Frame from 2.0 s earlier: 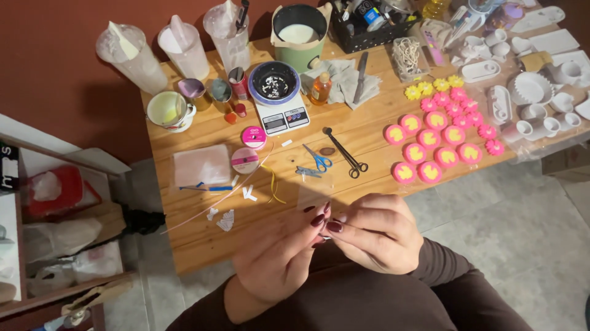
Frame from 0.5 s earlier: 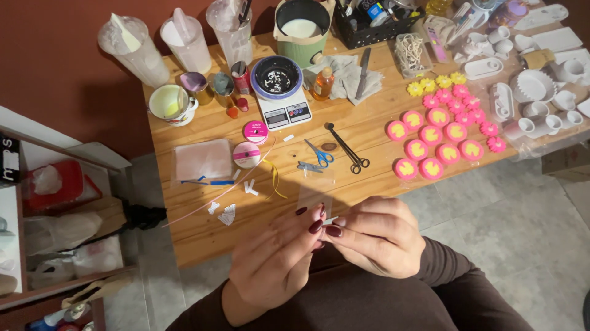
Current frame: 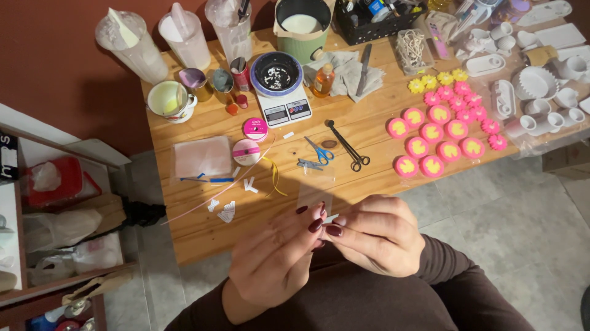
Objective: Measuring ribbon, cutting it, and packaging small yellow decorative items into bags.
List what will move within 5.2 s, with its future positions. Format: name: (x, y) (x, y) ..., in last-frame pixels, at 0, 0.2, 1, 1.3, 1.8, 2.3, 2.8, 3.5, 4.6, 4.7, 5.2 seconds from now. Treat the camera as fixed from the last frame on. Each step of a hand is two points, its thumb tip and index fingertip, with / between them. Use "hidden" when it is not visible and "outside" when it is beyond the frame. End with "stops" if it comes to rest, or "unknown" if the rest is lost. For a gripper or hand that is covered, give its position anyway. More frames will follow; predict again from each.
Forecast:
small white label sticker: (330, 219) (330, 218) hidden hidden hidden hidden (306, 217) (193, 203) (309, 210) (323, 214) (325, 224)
left hand: (310, 229)/(312, 221) (310, 229)/(312, 221) (323, 249)/(317, 241) (324, 251)/(318, 241) (324, 251)/(318, 238) (321, 249)/(313, 239) (292, 237)/(286, 221) (194, 206)/(187, 198) (311, 217)/(302, 205) (313, 227)/(308, 219) (327, 252)/(320, 232)
right hand: (320, 227)/(336, 225) (319, 228)/(336, 226) (325, 242)/(338, 237) (319, 243)/(335, 235) (320, 243)/(337, 232) (316, 242)/(334, 234) (303, 232)/(311, 222) (231, 216)/(231, 211) (320, 207)/(318, 207) (330, 207)/(327, 206) (332, 218)/(328, 216)

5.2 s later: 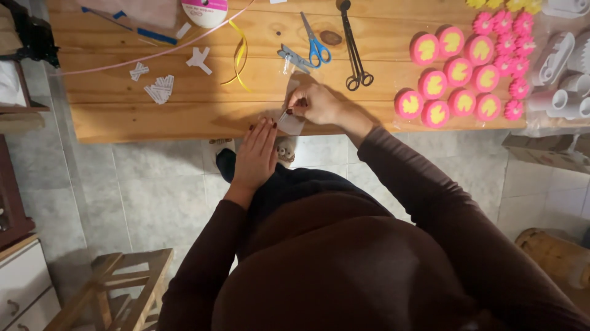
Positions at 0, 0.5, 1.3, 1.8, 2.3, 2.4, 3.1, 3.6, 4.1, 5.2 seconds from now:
small white label sticker: (283, 117) (284, 118) (282, 119) (271, 98) (208, 75) hidden hidden hidden hidden (142, 45)
small clear plastic bag: (293, 106) (293, 106) (298, 111) (287, 107) (238, 87) (226, 82) (226, 60) (207, 55) (210, 67) (208, 37)
left hand: (275, 150)/(273, 125) (284, 152)/(279, 126) (283, 141)/(277, 122) (259, 94)/(267, 89) (210, 51)/(229, 49) (203, 42)/(218, 45) (173, 36)/outside (175, 37)/(158, 14) (181, 63)/(161, 42) (176, 23)/(200, 22)
right hand: (294, 113)/(290, 108) (295, 113)/(290, 110) (339, 94)/(350, 97) (319, 133)/(293, 117) (257, 90)/(253, 87) (246, 83)/(244, 79) (242, 35)/(243, 32) (227, 49)/(228, 43) (220, 56)/(221, 50) (222, 30)/(226, 14)

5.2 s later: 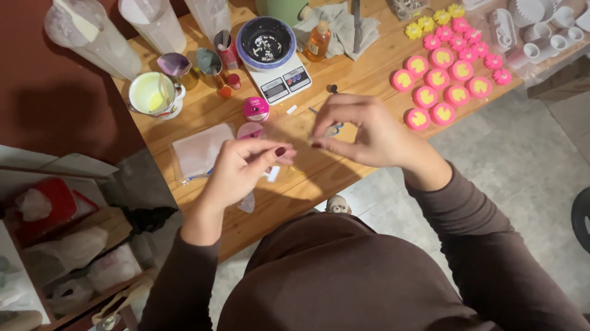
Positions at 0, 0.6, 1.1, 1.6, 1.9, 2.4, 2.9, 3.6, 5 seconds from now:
small white label sticker: (273, 174) (286, 184) hidden hidden hidden hidden hidden (352, 113) hidden
small clear plastic bag: (295, 154) (294, 163) (311, 164) (355, 188) (372, 168) (352, 127) (355, 114) (348, 101) outside
yellow flower-shaped candle: (413, 31) (413, 31) (413, 31) (413, 31) (413, 31) (413, 31) (428, 40) (343, 84) (345, 43)
left hand: (278, 155)/(288, 148) (283, 160)/(295, 151) (299, 168)/(296, 153) (355, 190)/(359, 182) (365, 167)/(360, 160) (338, 136)/(348, 129) (348, 125)/(349, 121) (338, 108)/(339, 103) (355, 11)/outside
right hand: (318, 145)/(319, 138) (313, 152)/(304, 146) (327, 164)/(309, 157) (360, 181)/(359, 177) (385, 168)/(379, 164) (423, 47)/(434, 25) (420, 42)/(429, 31) (355, 82)/(351, 68) (372, 9)/(381, 0)

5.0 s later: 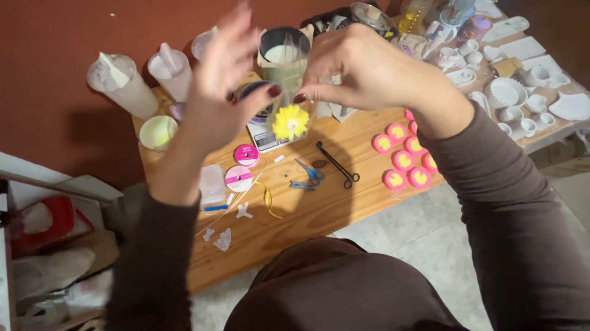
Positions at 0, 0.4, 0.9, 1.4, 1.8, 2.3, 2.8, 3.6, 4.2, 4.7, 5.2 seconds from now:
small clear plastic bag: (291, 92) (290, 106) (305, 148) (305, 213) (302, 224) (302, 233) (304, 233) (310, 238) (305, 239) (312, 238) (307, 235)
yellow flower-shaped candle: (291, 122) (287, 126) (304, 160) (308, 229) (310, 241) (303, 239) (305, 243) (310, 247) (306, 251) (312, 246) (308, 241)
grey-blue clothespin: (302, 185) (302, 185) (302, 185) (302, 185) (302, 185) (302, 185) (302, 185) (302, 185) (302, 185) (302, 185) (304, 206)
left hand: (284, 101)/(275, 46) (267, 120)/(281, 109) (278, 149)/(283, 132) (289, 210)/(299, 209) (305, 233)/(305, 224) (291, 223)/(294, 217) (281, 228)/(276, 219) (306, 229)/(303, 228) (312, 232)/(311, 231) (305, 230)/(306, 220) (305, 228)/(304, 222)
right hand: (302, 101)/(312, 95) (306, 101)/(309, 89) (303, 127)/(305, 117) (313, 211)/(311, 213) (312, 226)/(310, 225) (315, 228)/(312, 225) (320, 226)/(320, 222) (315, 226)/(313, 226) (307, 201)/(308, 198) (312, 230)/(311, 224) (314, 213)/(315, 205)

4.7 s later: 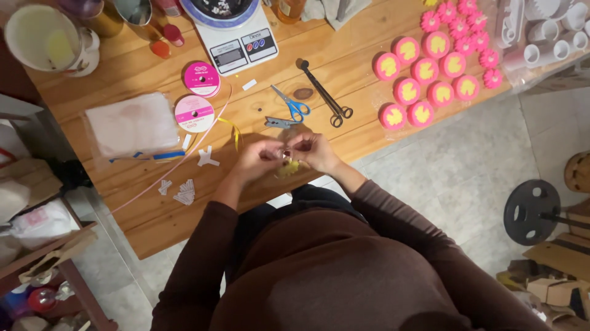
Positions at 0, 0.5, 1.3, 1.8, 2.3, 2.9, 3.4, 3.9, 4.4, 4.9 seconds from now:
small clear plastic bag: (289, 158) (284, 156) (276, 139) (276, 139) (278, 145) (281, 142) (284, 143) (294, 151) (284, 155) (282, 153)
yellow flower-shaped candle: (289, 166) (284, 162) (283, 153) (283, 153) (283, 158) (288, 158) (293, 161) (293, 164) (287, 164) (285, 163)
grey-blue clothespin: (280, 122) (280, 131) (305, 127) stops
short yellow ribbon: (236, 134) (236, 134) (236, 134) (224, 124) (219, 128) stops
left hand: (281, 158)/(282, 144) (281, 155)/(280, 147) (156, 183)/(151, 178) (164, 186)/(161, 189) (257, 163)/(249, 152) (282, 146)/(267, 143) (280, 161)/(267, 137) (289, 149)/(290, 141) (289, 144)/(287, 147) (285, 144)/(283, 145)
right hand: (289, 154)/(288, 147) (292, 138)/(293, 129) (305, 143)/(306, 140) (221, 144)/(227, 137) (299, 143)/(301, 138) (293, 143)/(297, 135) (309, 154)/(308, 151) (300, 146)/(297, 143) (321, 143)/(330, 130) (321, 138)/(326, 129)

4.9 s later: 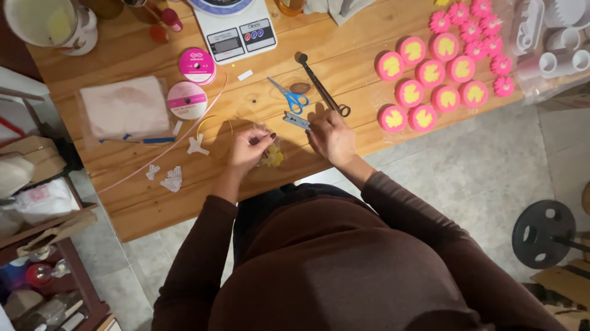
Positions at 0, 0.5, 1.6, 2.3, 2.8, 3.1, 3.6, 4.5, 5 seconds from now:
small clear plastic bag: (271, 147) (270, 148) (272, 147) (281, 151) (285, 145) (283, 138) (277, 138) stops
yellow flower-shaped candle: (273, 157) (273, 160) (275, 160) (284, 163) (285, 156) (284, 154) (278, 149) stops
grey-blue clothespin: (297, 120) (286, 138) (283, 142) (279, 143) (286, 137) (281, 136) (281, 132) (281, 125) (281, 125)
short yellow ribbon: (213, 117) (213, 117) (213, 117) (213, 117) (213, 117) (213, 117) (213, 117) (278, 99) (282, 96)
left hand: (272, 138)/(271, 139) (271, 140)/(271, 139) (270, 150)/(270, 128) (278, 150)/(282, 127) (259, 153)/(260, 127) (161, 157)/(161, 150) (159, 155)/(161, 149) (257, 98)/(255, 94) (270, 95)/(270, 100)
right hand: (308, 133)/(313, 124) (305, 137)/(303, 134) (301, 139)/(299, 138) (296, 134)/(295, 137) (302, 133)/(299, 129) (286, 129)/(287, 124) (216, 127)/(214, 127) (294, 101)/(292, 96) (304, 95)/(300, 94)

